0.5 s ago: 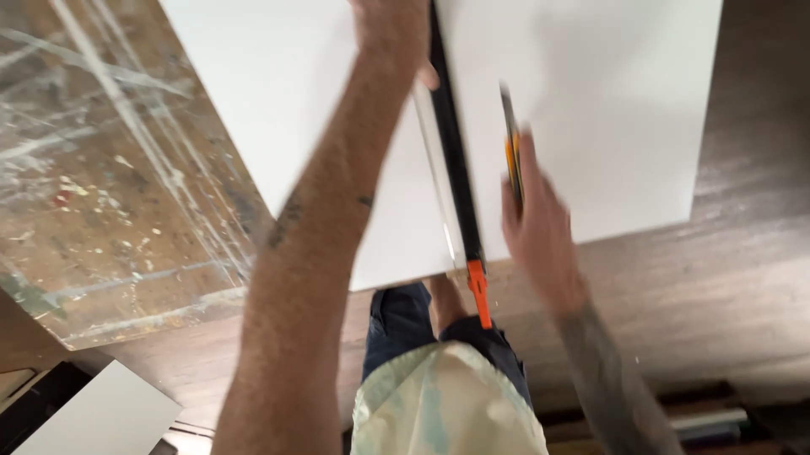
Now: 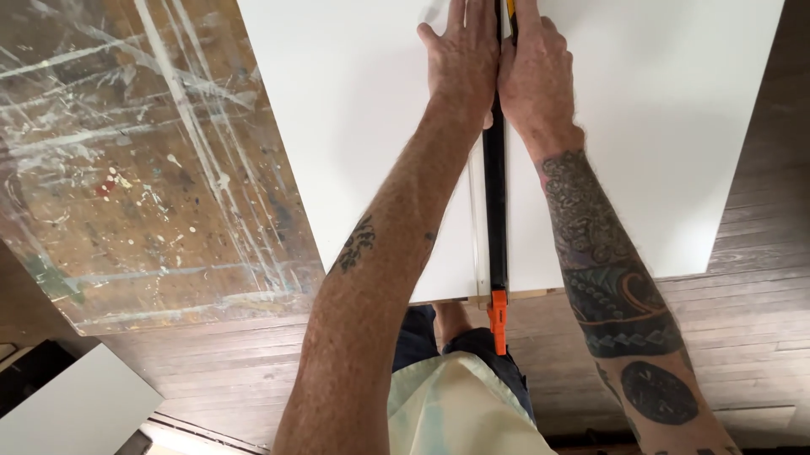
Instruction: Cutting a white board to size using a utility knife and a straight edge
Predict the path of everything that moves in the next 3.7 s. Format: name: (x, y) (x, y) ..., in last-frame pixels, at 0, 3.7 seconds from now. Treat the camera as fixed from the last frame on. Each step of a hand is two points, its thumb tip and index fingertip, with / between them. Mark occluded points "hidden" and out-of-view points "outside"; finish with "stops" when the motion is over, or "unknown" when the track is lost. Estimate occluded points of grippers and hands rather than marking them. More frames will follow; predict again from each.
yellow and black utility knife: (511, 13) (548, 94)
left hand: (473, 124)/(488, 16) (489, 129)/(481, 6)
right hand: (519, 45)/outside (536, 119)/(567, 59)

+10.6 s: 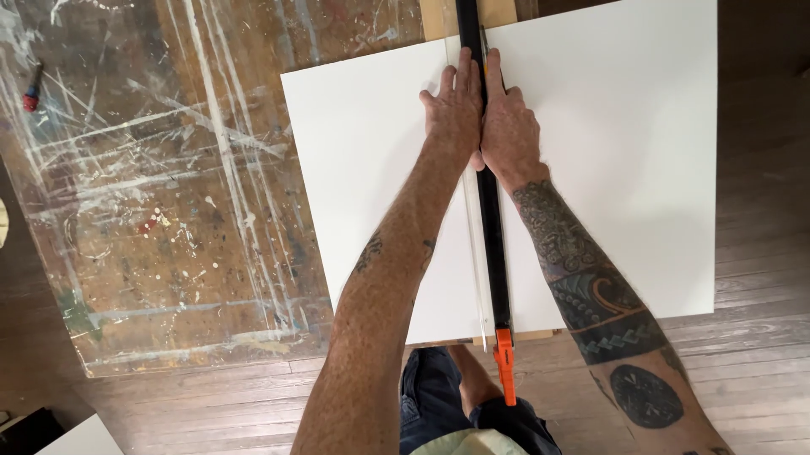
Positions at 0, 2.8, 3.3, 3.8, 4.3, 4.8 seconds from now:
yellow and black utility knife: (489, 78) (543, 407) (428, 279) (435, 228) stops
orange spring clamp: (506, 364) (506, 364) (506, 364) (506, 364) (500, 353) (410, 408)
left hand: (478, 169)/(474, 60) (467, 165)/(445, 133) (476, 155)/(482, 71) (450, 266)/(445, 252) (454, 334)/(449, 321) (446, 436)/(424, 379)
right hand: (468, 107)/(496, 49) (535, 424)/(546, 381) (419, 295)/(437, 267) (492, 365)/(513, 353) (490, 360)/(496, 371) (411, 445)/(422, 390)

